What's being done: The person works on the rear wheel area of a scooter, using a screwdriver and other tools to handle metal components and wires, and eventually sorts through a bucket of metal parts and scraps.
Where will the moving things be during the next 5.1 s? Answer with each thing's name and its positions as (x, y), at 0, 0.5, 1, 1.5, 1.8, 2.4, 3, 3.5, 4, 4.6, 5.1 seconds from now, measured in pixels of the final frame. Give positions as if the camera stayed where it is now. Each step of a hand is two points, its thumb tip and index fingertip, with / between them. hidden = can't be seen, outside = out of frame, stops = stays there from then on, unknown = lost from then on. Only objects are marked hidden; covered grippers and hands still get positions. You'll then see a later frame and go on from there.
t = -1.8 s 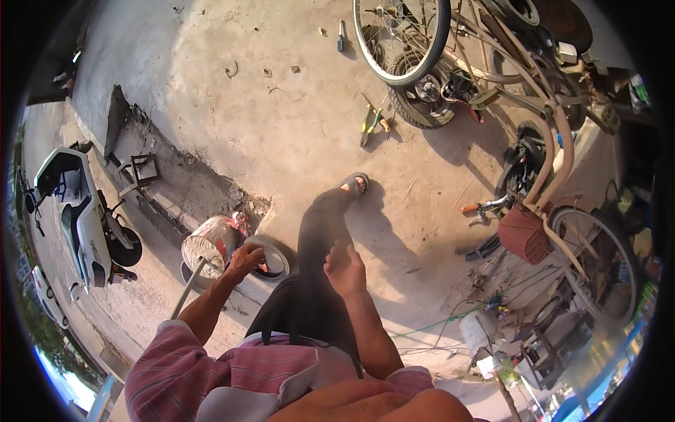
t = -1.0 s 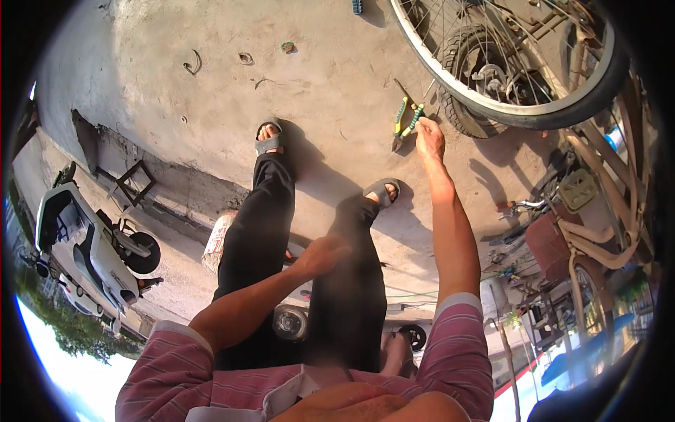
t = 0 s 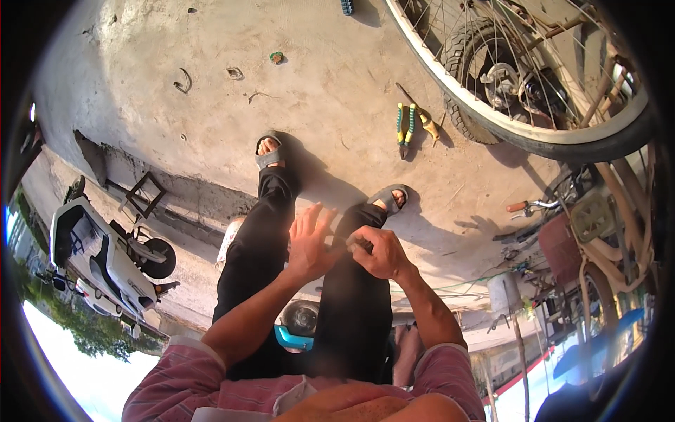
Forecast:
yellow and green pliers: (405, 131) (405, 129) (356, 198) (344, 285) (404, 302) (353, 342) (369, 336) (387, 332) (399, 343) (403, 339) (414, 339)
yellow-handled screwdriver: (353, 244) (324, 240) (302, 246) (325, 290) (393, 305) (343, 347) (367, 341) (387, 342) (403, 344) (408, 341) (420, 341)
small metal bowl: hidden hidden hidden hidden hidden (513, 258) (513, 258) (513, 258) (513, 258) (506, 250) (504, 287)
left hand: (338, 244)/(333, 212) (337, 240)/(337, 243) (308, 232)/(315, 238) (332, 284)/(337, 287) (263, 258)/(257, 246) (288, 342)/(274, 333) (468, 312)/(462, 307) (493, 298)/(490, 293) (494, 267)/(495, 262) (499, 249)/(500, 241) (501, 283)/(501, 278)
right hand: (357, 244)/(356, 239) (397, 138)/(417, 139) (346, 214)/(346, 212) (315, 303)/(314, 296) (379, 316)/(378, 317) (347, 342)/(346, 343) (367, 338)/(366, 341) (387, 337)/(383, 337) (401, 347)/(399, 347) (408, 342)/(407, 341) (420, 342)/(418, 342)

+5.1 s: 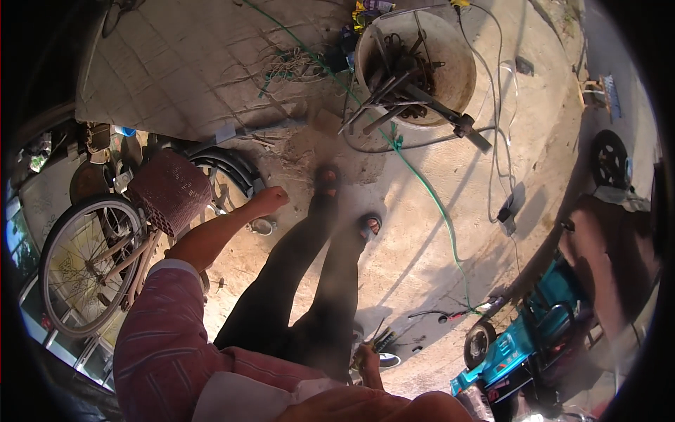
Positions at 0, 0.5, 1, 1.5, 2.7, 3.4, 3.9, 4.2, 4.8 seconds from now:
yellow and green pliers: (383, 341) (378, 346) (363, 340) (372, 352) (349, 384) (327, 380) (342, 394) (343, 402) (361, 412)
yellow-handled screwdriver: (370, 343) (358, 354) (355, 355) (350, 356) (348, 382) (326, 380) (343, 393) (343, 403) (362, 412)
white plastic bucket of tools: (415, 70) (415, 70) (389, 69) (407, 82) (526, 283) (489, 337) (463, 358) (449, 361) (432, 376)
left hand: (285, 202)/(282, 203) (308, 142)/(304, 144) (346, 62)/(330, 72) (360, 86)/(359, 83) (520, 296)/(522, 290) (499, 348)/(498, 345) (470, 367)/(470, 364) (456, 369)/(457, 367) (436, 383)/(437, 380)
right hand: (359, 347)/(361, 348) (354, 350)/(352, 348) (343, 344)/(340, 345) (352, 348)/(351, 347) (345, 381)/(342, 384) (329, 380)/(326, 380) (345, 393)/(343, 393) (347, 402)/(345, 402) (362, 413)/(360, 412)

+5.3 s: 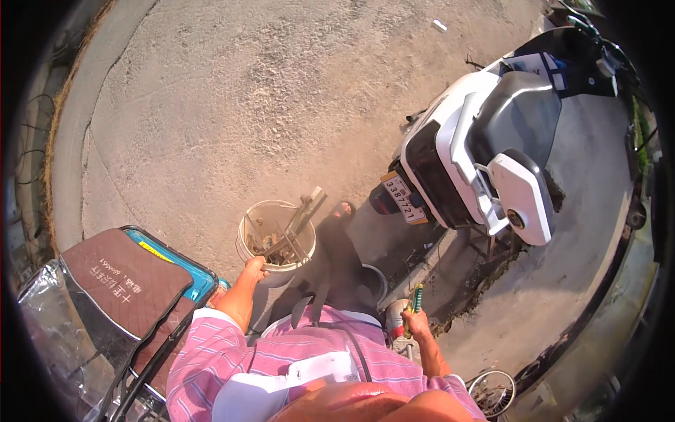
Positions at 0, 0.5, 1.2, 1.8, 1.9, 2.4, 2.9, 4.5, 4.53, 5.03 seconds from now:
yellow and green pliers: (417, 301) (388, 264) (275, 169) (222, 195) (228, 185) (348, 155) (361, 156) (355, 128) stops
yellow-handled screwdriver: (408, 316) (372, 277) (257, 175) (218, 191) (223, 182) (333, 155) (347, 154) (391, 109) (391, 109) (396, 112)
white plastic bucket of tools: (276, 239) (331, 73) (335, 55) stops
left hand: (261, 260)/(262, 261) (302, 92)/(301, 94) (268, 51)/(268, 51) (229, 131)/(239, 127) (240, 126)/(249, 122) (329, 130)/(334, 130) (360, 128)/(361, 126) (388, 108)/(394, 108) (388, 108)/(394, 108) (391, 114)/(393, 109)
right hand: (402, 313)/(404, 314) (365, 274)/(367, 276) (256, 170)/(257, 172) (206, 173)/(213, 177) (216, 172)/(223, 173) (334, 149)/(335, 150) (349, 149)/(349, 150) (408, 143)/(415, 149) (408, 143)/(415, 149) (407, 166)/(418, 171)

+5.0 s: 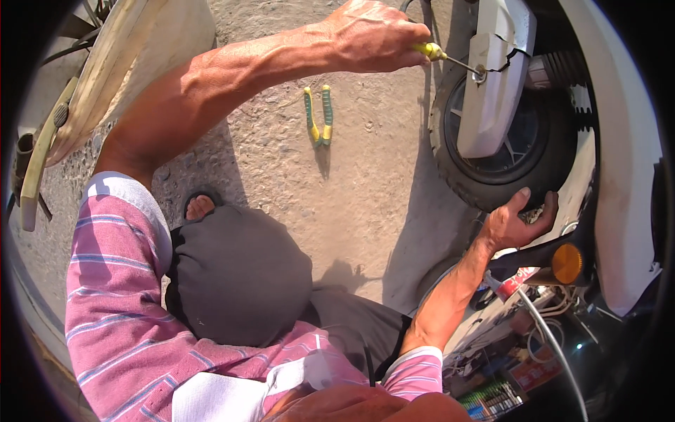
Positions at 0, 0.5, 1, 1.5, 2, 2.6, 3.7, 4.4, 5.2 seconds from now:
yellow-handled screwdriver: (433, 52) (446, 56) (438, 60) (463, 55) (447, 57) (457, 61) (398, 40) (289, 156) (289, 156)
left hand: (427, 64)/(413, 46) (425, 56)/(416, 38) (398, 63)/(386, 48) (428, 41)/(419, 18) (413, 43)/(398, 32) (438, 45)/(405, 35) (369, 32)/(354, 14) (242, 123)/(243, 104) unknown
right hand: (528, 188)/(553, 195) (525, 178)/(549, 201) (515, 167)/(518, 169) (503, 167)/(514, 172) (500, 159)/(508, 164) (504, 165)/(488, 173) (522, 182)/(507, 172) (509, 168)/(526, 190) (520, 175)/(532, 188)

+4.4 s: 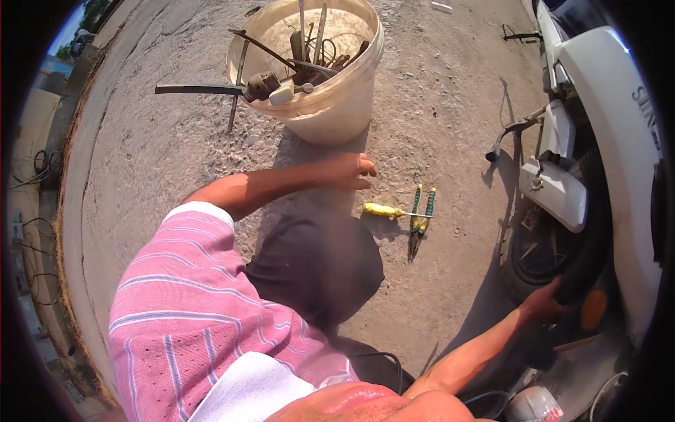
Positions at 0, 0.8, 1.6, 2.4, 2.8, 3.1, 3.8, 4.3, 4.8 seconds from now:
chrome T-handle socket wrench: (302, 26) (302, 26) (314, 22) (361, 4) outside (478, 219) (453, 259) (448, 242) (456, 257)
brown rubber belt loop: hidden hidden hidden hidden (391, 67) (409, 224) (404, 235) (389, 240) (371, 238)
left hand: (367, 187)/(373, 175) (268, 30)/(276, 40) (323, 9)/(315, 19) outside unknown
right hand: (559, 276)/(573, 299) (569, 285)/(580, 301) (557, 280)/(573, 298) (553, 279)/(555, 299) (559, 270)/(566, 276) (550, 280)/(564, 282) (458, 251)/(440, 247) (429, 245)/(414, 249) (438, 250)/(429, 247)

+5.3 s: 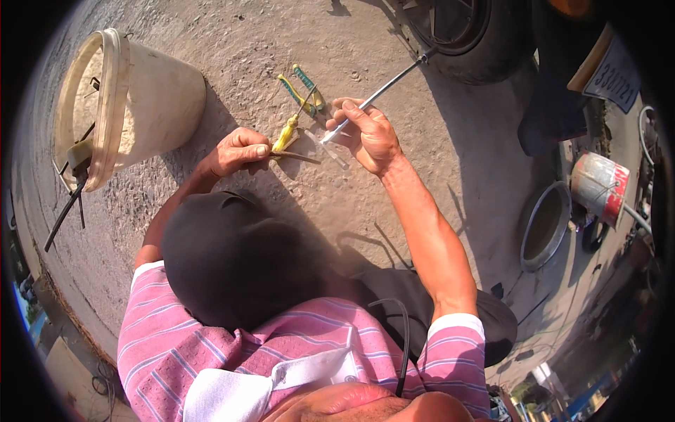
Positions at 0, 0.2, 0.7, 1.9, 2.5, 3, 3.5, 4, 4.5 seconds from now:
chrome T-handle socket wrench: (369, 100) (361, 90) (306, 53) (297, 20) hidden hidden outside outside (280, 1)
brown rubber belt loop: (287, 156) (263, 141) (255, 120) stops
left hand: (267, 153)/(259, 170) (269, 144)/(265, 135) (242, 59)/(261, 64) (260, 42)/(271, 38) (251, 0)/(249, 7) outside (252, 7)/(257, 9) (250, 10)/(255, 20) (218, 5)/(237, 20)
right hand: (348, 103)/(336, 103) (342, 90)/(329, 90) (347, 65)/(336, 67) (524, 82)/(516, 79) (527, 83)/(519, 80) (523, 76)/(517, 77) (193, 10)/outside outside outside

